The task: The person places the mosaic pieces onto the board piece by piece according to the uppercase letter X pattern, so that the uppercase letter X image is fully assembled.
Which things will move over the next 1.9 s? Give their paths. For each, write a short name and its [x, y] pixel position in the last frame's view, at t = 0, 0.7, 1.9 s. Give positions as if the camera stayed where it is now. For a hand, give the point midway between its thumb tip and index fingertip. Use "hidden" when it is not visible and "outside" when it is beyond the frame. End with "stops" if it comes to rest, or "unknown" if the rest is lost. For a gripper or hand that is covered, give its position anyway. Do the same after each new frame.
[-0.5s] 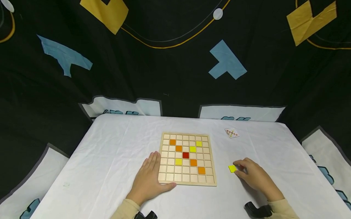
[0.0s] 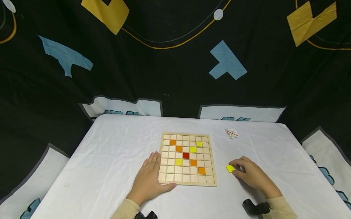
yellow square mosaic tile: [230, 168] [213, 162] [171, 168]
right hand: [226, 168] [210, 162] [168, 166]

